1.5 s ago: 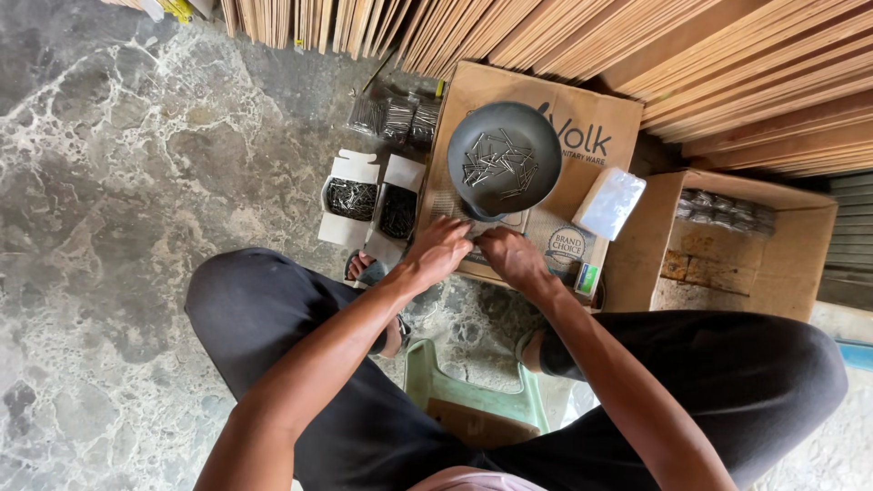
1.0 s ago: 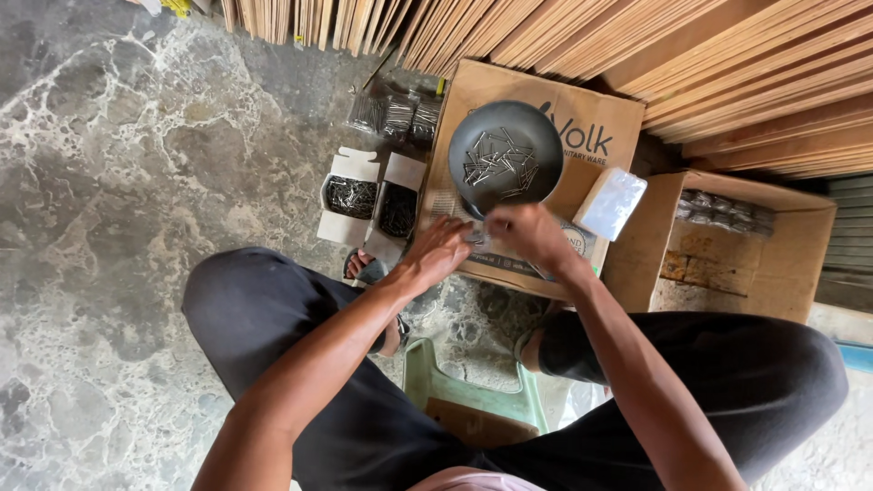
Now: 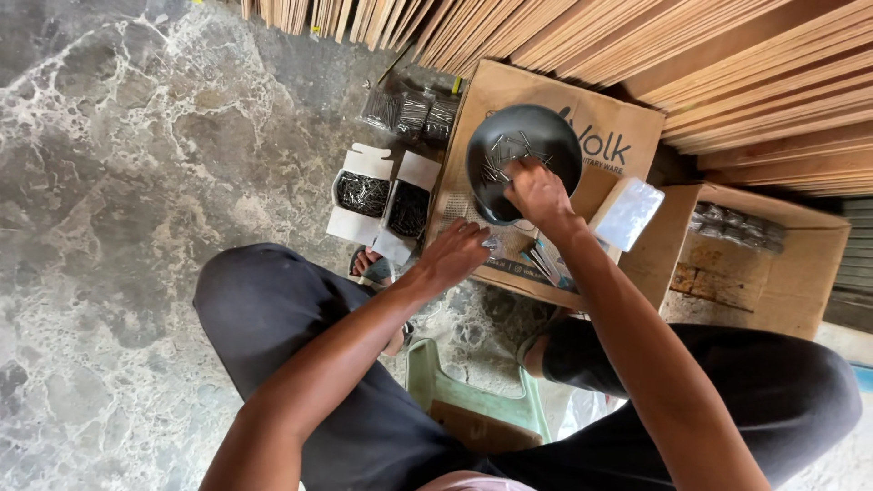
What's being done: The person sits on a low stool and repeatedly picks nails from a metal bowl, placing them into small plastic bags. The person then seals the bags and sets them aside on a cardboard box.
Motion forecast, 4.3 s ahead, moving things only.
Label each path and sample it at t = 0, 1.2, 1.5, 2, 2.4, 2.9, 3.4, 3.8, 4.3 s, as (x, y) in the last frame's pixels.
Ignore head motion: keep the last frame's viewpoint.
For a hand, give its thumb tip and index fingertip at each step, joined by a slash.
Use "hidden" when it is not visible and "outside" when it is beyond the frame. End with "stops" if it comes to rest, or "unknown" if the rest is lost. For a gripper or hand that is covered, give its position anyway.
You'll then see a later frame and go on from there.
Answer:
right hand: (507, 187)/(508, 176) (501, 258)/(502, 259) (496, 250)/(494, 248) (497, 254)/(490, 255) (496, 266)/(485, 265) (508, 269)/(493, 264) (501, 184)/(498, 178) (498, 186)/(503, 182) (524, 182)/(522, 180)

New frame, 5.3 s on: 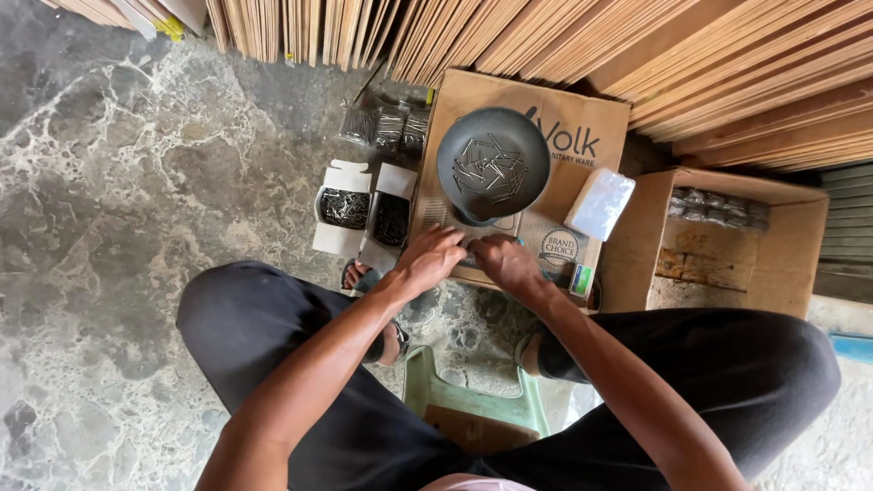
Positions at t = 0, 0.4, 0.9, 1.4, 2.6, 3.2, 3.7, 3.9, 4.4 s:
left hand: (456, 255)/(454, 260) (458, 257)/(450, 264) (453, 256)/(451, 258) (457, 254)/(453, 258) (467, 247)/(456, 264) (465, 246)/(447, 258) (463, 260)/(460, 258) (462, 254)/(468, 248) (453, 252)/(453, 262)
right hand: (476, 257)/(473, 253) (476, 256)/(475, 261) (480, 250)/(479, 255) (483, 253)/(480, 259) (499, 184)/(493, 179) (494, 191)/(502, 180) (479, 258)/(476, 256) (471, 259)/(469, 255) (482, 256)/(481, 261)

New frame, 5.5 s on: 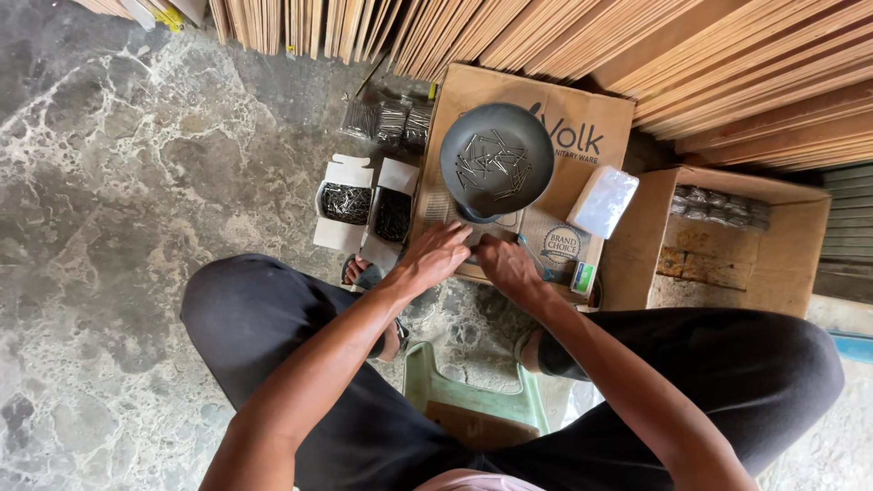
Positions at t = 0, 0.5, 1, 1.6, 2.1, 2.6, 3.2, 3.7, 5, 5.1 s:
pinch of metal nails: hidden hidden hidden (483, 164) (497, 186) (480, 249) hidden hidden hidden hidden
right hand: (483, 248)/(480, 256) (486, 260)/(480, 263) (474, 194)/(488, 187) (475, 191)/(481, 182) (485, 199)/(483, 183) (482, 253)/(480, 249) (483, 251)/(480, 255) (478, 255)/(471, 260) (464, 178)/(465, 169) (464, 175)/(467, 168)

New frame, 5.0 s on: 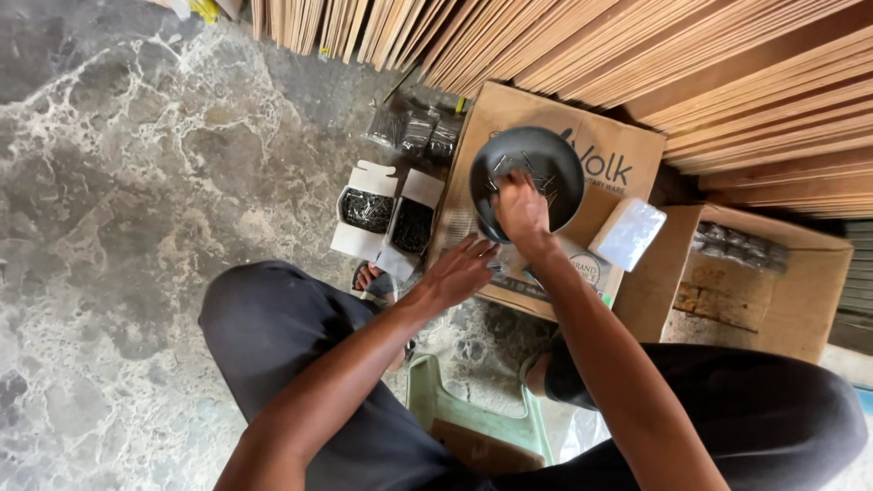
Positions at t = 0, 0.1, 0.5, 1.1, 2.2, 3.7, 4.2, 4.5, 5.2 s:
pinch of metal nails: hidden hidden (502, 182) (500, 198) (522, 239) (503, 261) hidden hidden hidden
right hand: (494, 197)/(496, 188) (494, 194)/(497, 187) (499, 197)/(506, 192) (496, 203)/(494, 197) (519, 247)/(511, 241) (500, 266)/(497, 264) (501, 270)/(495, 268) (501, 271)/(501, 276) (509, 272)/(504, 274)

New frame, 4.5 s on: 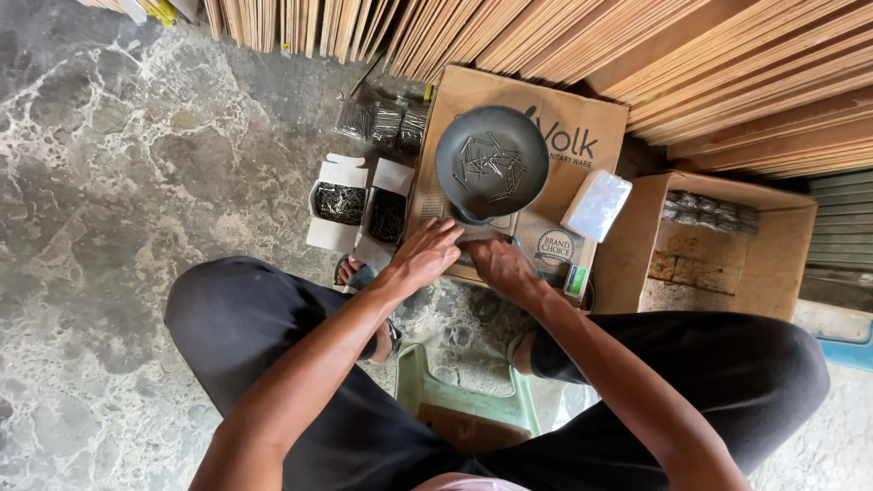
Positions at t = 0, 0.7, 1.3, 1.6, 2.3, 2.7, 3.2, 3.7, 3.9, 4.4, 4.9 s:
left hand: (449, 251)/(440, 257) (452, 251)/(444, 260) (461, 252)/(450, 253) (459, 254)/(448, 260) (453, 250)/(449, 259) (450, 251)/(443, 260) (452, 251)/(441, 258) (444, 243)/(434, 248) (429, 224)/(435, 220) (458, 252)/(449, 256) (451, 252)/(446, 256)
right hand: (471, 252)/(471, 257) (475, 251)/(471, 254) (473, 177)/(481, 170) (478, 176)/(487, 171) (474, 252)/(473, 244) (472, 252)/(471, 252) (475, 250)/(472, 253) (473, 256)/(475, 257) (486, 217)/(483, 213) (481, 184)/(484, 180) (477, 176)/(485, 176)

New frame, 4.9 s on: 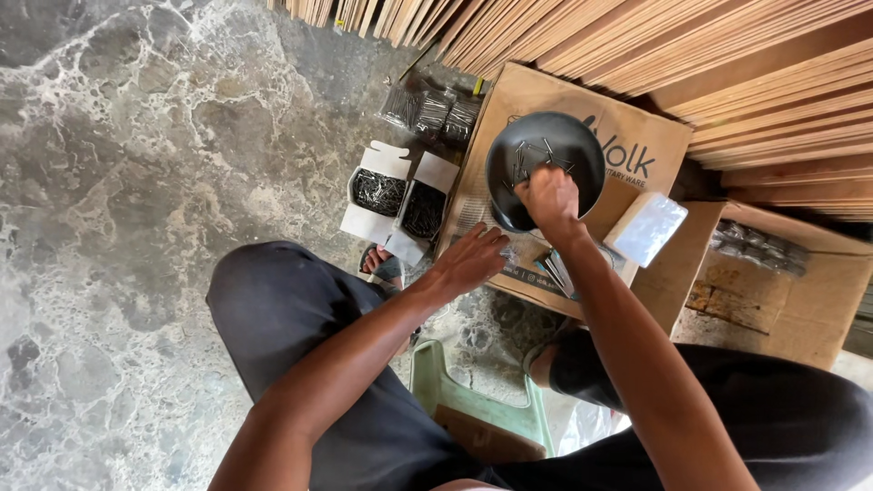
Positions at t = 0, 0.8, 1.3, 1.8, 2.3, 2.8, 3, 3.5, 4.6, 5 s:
pinch of metal nails: hidden hidden hidden hidden hidden (552, 177) (550, 174) (554, 179) (530, 181) (522, 241)
right hand: (528, 185)/(537, 186) (516, 265)/(516, 258) (513, 263)/(511, 265) (517, 262)/(519, 264) (541, 250)/(532, 251) (551, 208)/(553, 199) (547, 207)/(552, 202) (546, 196)/(545, 181) (523, 206)/(528, 199) (519, 258)/(520, 253)

